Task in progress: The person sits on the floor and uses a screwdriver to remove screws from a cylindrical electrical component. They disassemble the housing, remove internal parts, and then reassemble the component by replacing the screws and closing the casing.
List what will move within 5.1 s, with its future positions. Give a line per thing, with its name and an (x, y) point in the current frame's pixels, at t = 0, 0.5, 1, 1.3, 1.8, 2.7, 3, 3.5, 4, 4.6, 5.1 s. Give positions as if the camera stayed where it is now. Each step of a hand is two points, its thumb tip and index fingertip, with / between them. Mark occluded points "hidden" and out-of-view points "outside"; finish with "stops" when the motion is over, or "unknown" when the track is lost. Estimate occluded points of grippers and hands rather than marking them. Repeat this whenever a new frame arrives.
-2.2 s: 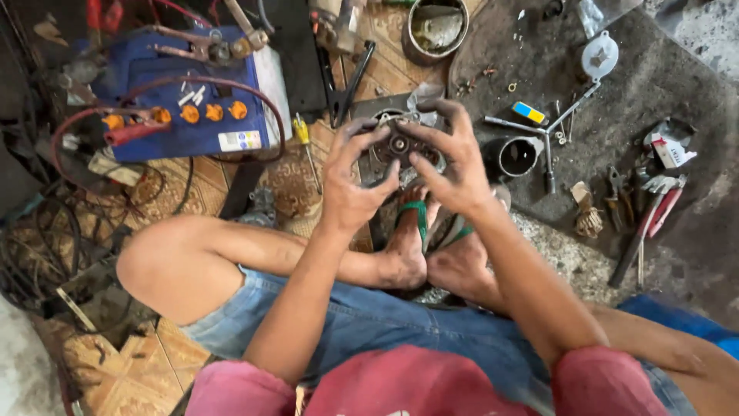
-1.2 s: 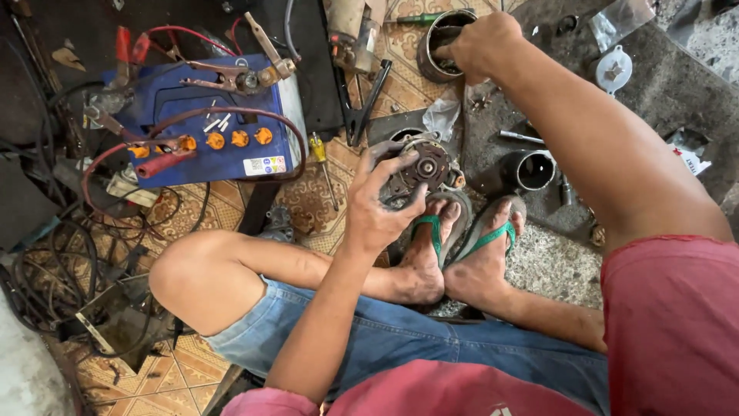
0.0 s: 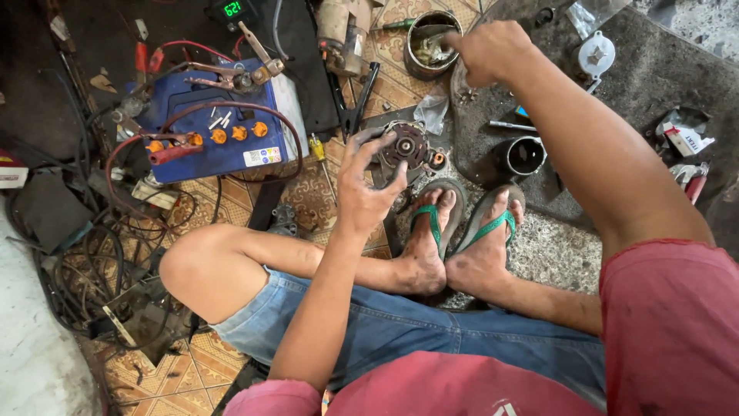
silver metal end cap: (596, 55) (596, 55) (602, 57) (587, 55) (549, 172) (493, 172) (496, 170) (496, 179) (502, 179) (495, 178) (489, 180)
starter motor body with brush plate: (405, 148) (412, 144) (424, 150) stops
left hand: (406, 166)/(393, 137) (402, 160)/(394, 133) (396, 157)/(380, 130) (397, 186)/(386, 164) (466, 143)/(521, 162) (462, 159)/(481, 134) (468, 161)/(484, 132) (481, 171)/(486, 141) (476, 159)/(497, 140) (473, 161)/(492, 141) (478, 173)/(483, 147)
right hand: (475, 68)/(446, 37) (556, 43)/(574, 37) (570, 92)/(639, 54) (566, 69)/(606, 50) (591, 195)/(581, 90) (512, 216)/(493, 171) (498, 220)/(491, 168) (506, 209)/(505, 187) (533, 209)/(504, 177) (495, 222)/(493, 168) (465, 226)/(487, 200)

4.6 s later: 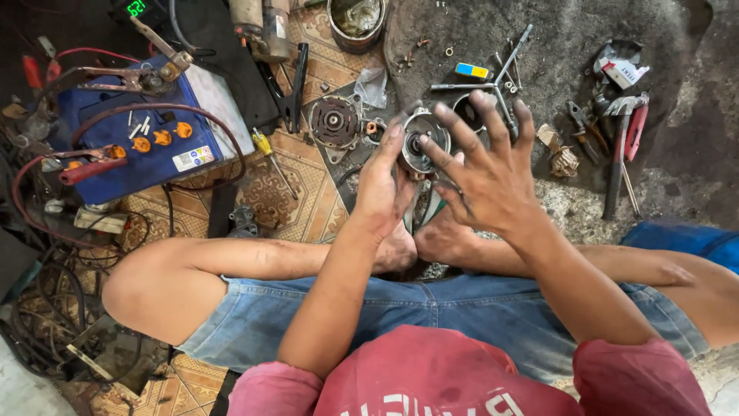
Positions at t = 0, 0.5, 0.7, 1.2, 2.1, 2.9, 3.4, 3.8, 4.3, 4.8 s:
silver metal end cap: (423, 142) (417, 145) (422, 141) (409, 146) (341, 140) (339, 122) (338, 120) (341, 119) (327, 122) (332, 120)
left hand: (400, 129)/(417, 105) (406, 140)/(411, 114) (406, 143)/(411, 115) (376, 142)/(384, 112) (353, 177)/(333, 103) (360, 163)/(338, 84) (365, 152)/(332, 87) (373, 153)/(338, 87) (372, 153)/(291, 79) (363, 150)/(322, 89)
right hand: (431, 186)/(421, 133) (407, 196)/(424, 166) (412, 187)/(416, 153) (479, 166)/(470, 130) (352, 187)/(366, 48) (389, 158)/(424, 59) (372, 164)/(400, 72) (362, 161)/(385, 68) (340, 102)/(356, 28) (336, 103)/(338, 41)

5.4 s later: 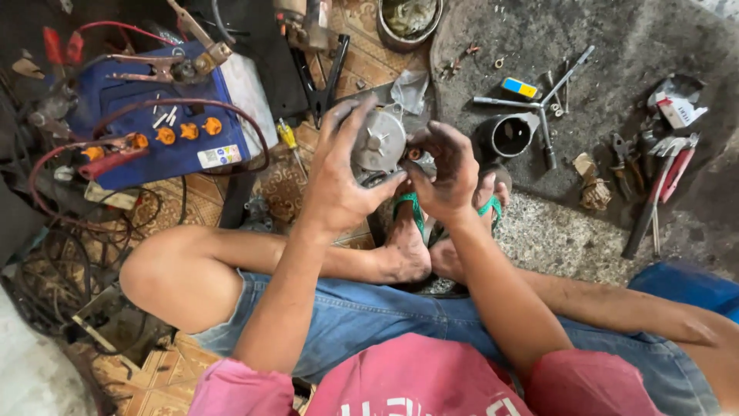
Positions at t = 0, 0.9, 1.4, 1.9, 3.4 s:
left hand: (404, 179)/(375, 101) (397, 181)/(386, 111) (394, 186)/(389, 114) (399, 183)/(345, 108) (393, 159)/(357, 121)
right hand: (403, 163)/(439, 123) (406, 155)/(429, 121) (409, 161)/(431, 104) (384, 116)/(381, 63) unknown

